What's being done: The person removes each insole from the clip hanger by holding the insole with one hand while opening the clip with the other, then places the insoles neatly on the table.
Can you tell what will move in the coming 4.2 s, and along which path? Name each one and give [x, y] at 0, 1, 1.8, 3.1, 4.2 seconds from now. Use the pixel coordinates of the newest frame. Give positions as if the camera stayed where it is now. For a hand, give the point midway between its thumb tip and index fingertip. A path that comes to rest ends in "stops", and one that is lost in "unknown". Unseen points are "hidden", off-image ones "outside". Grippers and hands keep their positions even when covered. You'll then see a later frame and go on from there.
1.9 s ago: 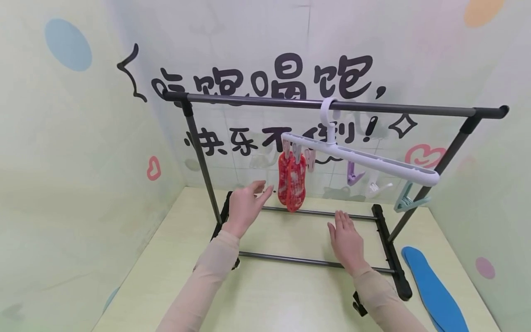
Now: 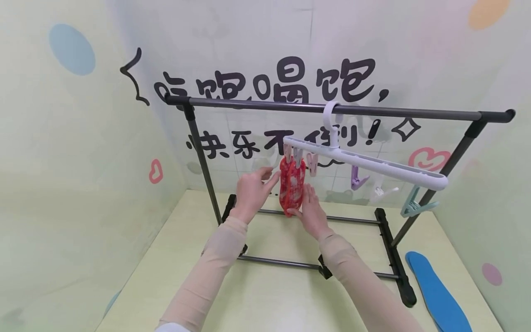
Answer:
red patterned insole: [294, 188] [291, 195] [290, 202] [304, 205] [331, 214]
lavender clip hanger: [344, 156] [344, 148] [343, 144] stops
left hand: [270, 171] [278, 170] [281, 176] stops
right hand: [289, 196] [281, 207] [282, 214] [305, 218] [344, 233]

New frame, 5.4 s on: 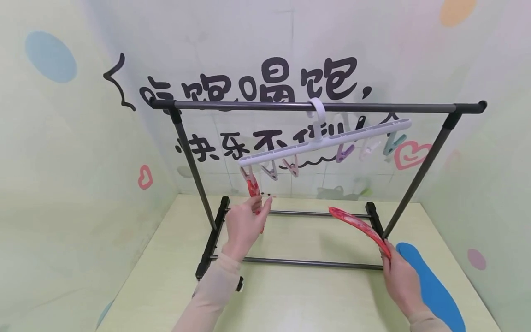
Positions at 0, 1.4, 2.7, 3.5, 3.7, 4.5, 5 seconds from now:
red patterned insole: [363, 227] [422, 248] [431, 260] [425, 269] [423, 274] [424, 276] [430, 283]
left hand: [260, 199] [287, 223] [301, 241] [300, 241] [299, 241] [297, 241] [287, 239]
right hand: [375, 247] [434, 273] [442, 284] [426, 290] [424, 291] [414, 281] [396, 267]

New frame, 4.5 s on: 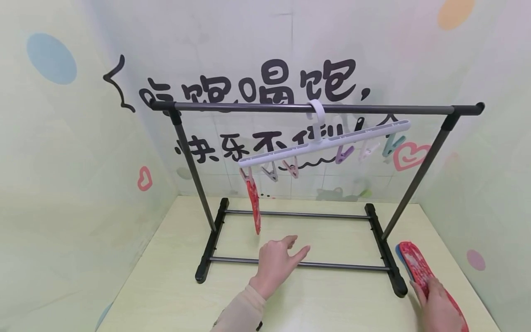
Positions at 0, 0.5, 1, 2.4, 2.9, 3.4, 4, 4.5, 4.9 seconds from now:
left hand: [296, 242] [286, 240] [269, 232] [238, 214] [231, 207] [227, 198] [231, 189] [237, 183] [239, 179]
right hand: [413, 282] [395, 268] [371, 254] [315, 238] [295, 231] [281, 229] [264, 226] [255, 224] [256, 225]

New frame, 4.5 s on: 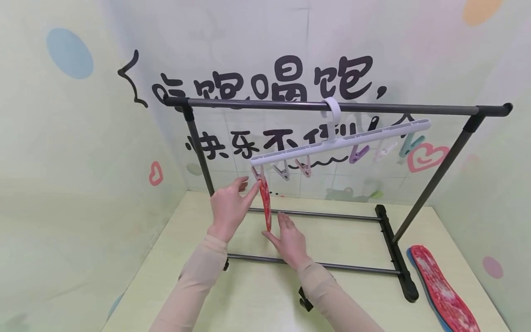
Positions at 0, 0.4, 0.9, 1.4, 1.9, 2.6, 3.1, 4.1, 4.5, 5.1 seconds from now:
red patterned insole: [266, 203] [266, 203] [267, 203] [266, 203] [268, 203] [269, 204] [270, 207] [278, 220] [288, 217] [298, 221]
lavender clip hanger: [339, 143] [339, 143] [339, 143] [339, 143] [338, 143] [338, 142] [335, 142] [332, 145] [325, 145] [325, 145]
left hand: [247, 181] [250, 177] [253, 174] [255, 175] [254, 175] [254, 178] [253, 175] [245, 174] [241, 175] [245, 192]
right hand: [264, 222] [265, 223] [260, 219] [260, 219] [264, 220] [268, 223] [271, 225] [298, 225] [308, 220] [317, 223]

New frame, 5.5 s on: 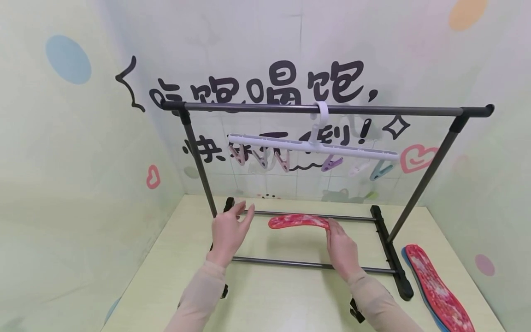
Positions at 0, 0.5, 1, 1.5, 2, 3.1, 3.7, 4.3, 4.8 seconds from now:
red patterned insole: [300, 220] [313, 223] [324, 225] [347, 230] [368, 232] [416, 249] [441, 254] [439, 256] [437, 261]
left hand: [243, 205] [247, 218] [251, 225] [254, 228] [262, 233] [273, 238] [281, 245] [283, 248] [287, 250]
right hand: [320, 224] [332, 229] [343, 234] [367, 241] [387, 248] [441, 268] [465, 277] [459, 276] [455, 282]

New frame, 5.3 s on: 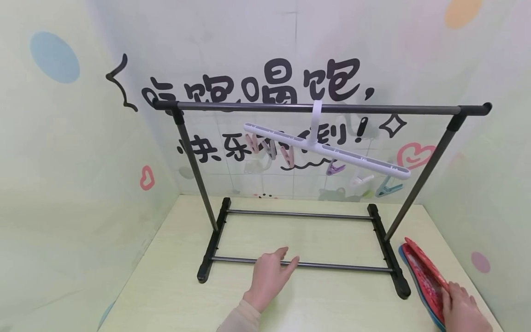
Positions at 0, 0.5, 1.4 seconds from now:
red patterned insole: [429, 265] [425, 275] [423, 273]

